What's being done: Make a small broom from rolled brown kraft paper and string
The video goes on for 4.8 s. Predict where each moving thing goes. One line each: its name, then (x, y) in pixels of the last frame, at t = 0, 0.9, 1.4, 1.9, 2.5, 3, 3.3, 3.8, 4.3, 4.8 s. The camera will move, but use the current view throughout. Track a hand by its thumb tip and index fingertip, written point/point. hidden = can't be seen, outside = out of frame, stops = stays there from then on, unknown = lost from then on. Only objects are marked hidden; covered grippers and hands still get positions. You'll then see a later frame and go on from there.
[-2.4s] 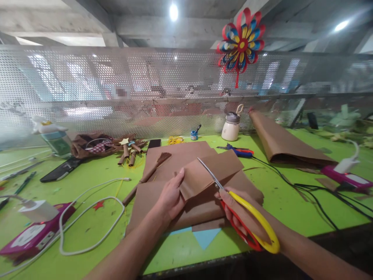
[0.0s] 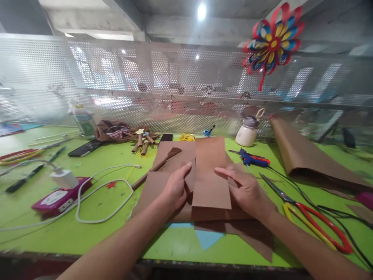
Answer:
brown kraft paper piece: (211, 175) (212, 170) (213, 168) (211, 168) (213, 169) stops
small brown paper square: (189, 176) (196, 189) (196, 186) (192, 175) (194, 174) stops
left hand: (192, 165)/(197, 163) (206, 177)/(212, 172) (206, 171)/(213, 168) (211, 178)/(212, 172) (213, 180)/(212, 173) (214, 181)/(215, 175) (214, 182)/(217, 176) (216, 186)/(216, 175) stops
right hand: (225, 180)/(216, 171) (223, 180)/(225, 188) (223, 177)/(228, 186) (222, 179)/(228, 187) (219, 181)/(222, 169) (218, 183)/(225, 187) (216, 183)/(222, 186) (216, 183)/(223, 187) (216, 184)/(222, 187) (215, 185)/(221, 189)

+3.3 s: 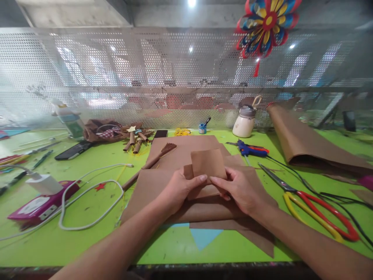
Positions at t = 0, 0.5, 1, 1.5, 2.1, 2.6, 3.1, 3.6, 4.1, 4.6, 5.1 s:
brown kraft paper piece: (208, 165) (208, 165) (207, 166) (207, 166) (209, 167) (211, 168) (211, 169) (195, 166) (195, 168) (200, 171) (200, 170)
small brown paper square: (188, 172) (189, 172) (189, 172) (189, 172) (201, 187) (193, 176) (194, 174) outside (248, 234) (237, 240) (237, 240)
left hand: (208, 177)/(211, 170) (210, 181)/(211, 169) (211, 183)/(211, 171) (212, 183)/(210, 170) (208, 188)/(209, 171) (211, 191)/(212, 175) (211, 190)/(212, 171) (197, 165)/(196, 159) (196, 166)/(196, 158) (191, 164)/(197, 163) (193, 163)/(198, 165)
right hand: (210, 177)/(218, 181) (211, 178)/(219, 182) (210, 178)/(218, 182) (209, 180)/(217, 183) (221, 179)/(223, 179) (209, 185)/(211, 170) (219, 169)/(225, 174) outside (269, 243)/(269, 254) (239, 210)/(223, 197) (207, 164)/(208, 167)

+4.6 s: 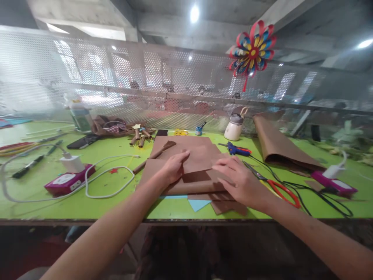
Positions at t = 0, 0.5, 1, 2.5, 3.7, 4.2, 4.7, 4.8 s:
orange utility knife: (240, 149) (240, 149) (240, 149) (240, 149) (240, 149) (246, 139) (252, 130) (254, 128)
brown kraft paper piece: (198, 159) (197, 159) (199, 158) (192, 156) (198, 174) stops
left hand: (192, 154)/(195, 154) (193, 153)/(197, 155) (190, 153)/(190, 159) (195, 155)/(194, 156) (197, 171)/(197, 174) (198, 174)/(196, 175) (197, 175)/(195, 174) (197, 176)/(195, 172)
right hand: (223, 181)/(213, 173) (203, 154)/(204, 158) (206, 153)/(206, 157) (199, 161)/(205, 166) (215, 153)/(214, 151) unknown

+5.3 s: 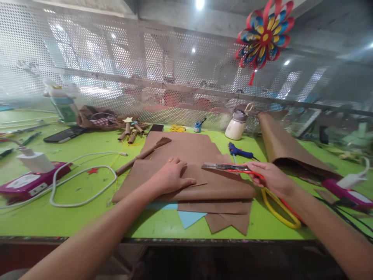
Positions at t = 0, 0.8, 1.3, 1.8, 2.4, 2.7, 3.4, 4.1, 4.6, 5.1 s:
orange utility knife: (236, 168) (233, 174) (238, 184) (237, 189) (232, 191) (231, 191) (232, 192) (232, 192) (231, 193) (235, 198)
brown kraft paper piece: (195, 176) (195, 180) (197, 185) (197, 186) (198, 186) (198, 186) (198, 184) (201, 183) (202, 186) (203, 187)
left hand: (195, 181)/(188, 169) (194, 183)/(192, 164) (196, 183)/(193, 184) (194, 184)/(193, 187) (193, 185)/(195, 180) (190, 187)/(194, 180) (190, 186)/(195, 180) (196, 181)/(191, 179) (203, 186)/(194, 182) (202, 185)/(194, 182)
right hand: (247, 166)/(243, 169) (243, 171)/(237, 173) (243, 181)/(233, 181) (244, 194)/(230, 186) (237, 195)/(225, 187) (237, 196)/(225, 189) (237, 196)/(225, 192) (237, 197)/(226, 191) (237, 198)/(225, 193) (243, 203)/(230, 197)

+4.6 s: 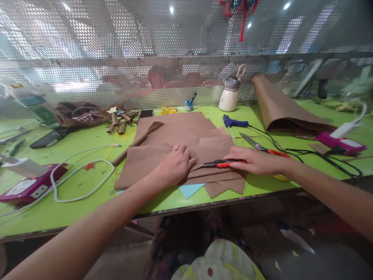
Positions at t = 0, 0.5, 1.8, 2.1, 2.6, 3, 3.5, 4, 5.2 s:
orange utility knife: (225, 163) (229, 166) (218, 170) (213, 172) (211, 173) (209, 184) (238, 120) (234, 120) (231, 127)
brown kraft paper piece: (198, 162) (198, 162) (191, 162) (190, 162) (190, 162) (190, 162) (190, 163) (189, 165) (184, 151)
left hand: (198, 161)/(190, 160) (196, 161)/(190, 160) (189, 157)/(189, 162) (188, 156)/(190, 161) (187, 155)/(190, 160) (186, 155)/(191, 158) (187, 162)/(189, 159) (187, 161)/(190, 160) (176, 140)/(176, 137)
right hand: (231, 166)/(219, 164) (236, 170)/(224, 167) (226, 172)/(215, 170) (221, 174)/(212, 172) (219, 176)/(211, 174) (223, 184)/(213, 183) (240, 123)/(238, 125) (240, 122)/(243, 120) (190, 149)/(196, 151)

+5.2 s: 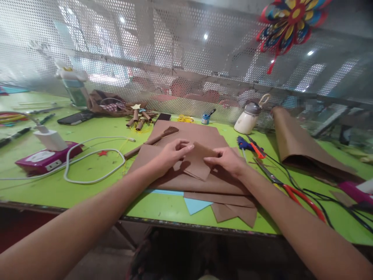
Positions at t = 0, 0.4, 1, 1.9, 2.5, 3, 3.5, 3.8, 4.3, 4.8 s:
brown kraft paper piece: (198, 161) (195, 157) (193, 153) (193, 153) (194, 154) (200, 159) (209, 164) (203, 163) (202, 181) (199, 168)
small brown paper square: hidden hidden (225, 163) (219, 204) (213, 209) (216, 203) stops
left hand: (194, 149)/(193, 145) (197, 154)/(197, 156) (191, 147)/(191, 150) (193, 148)/(194, 153) (194, 150)/(194, 153) (196, 155)/(198, 158) (197, 155)/(199, 158) (199, 157)/(202, 159) (199, 155)/(197, 163) (197, 155)/(195, 152)
right hand: (204, 161)/(209, 164) (203, 157)/(204, 162) (236, 174)/(227, 174) (231, 215)/(229, 220) (209, 213)/(209, 206) (204, 148)/(204, 154) (212, 154)/(205, 143) (211, 156)/(207, 153) (202, 166)/(200, 166) (204, 156)/(205, 153)

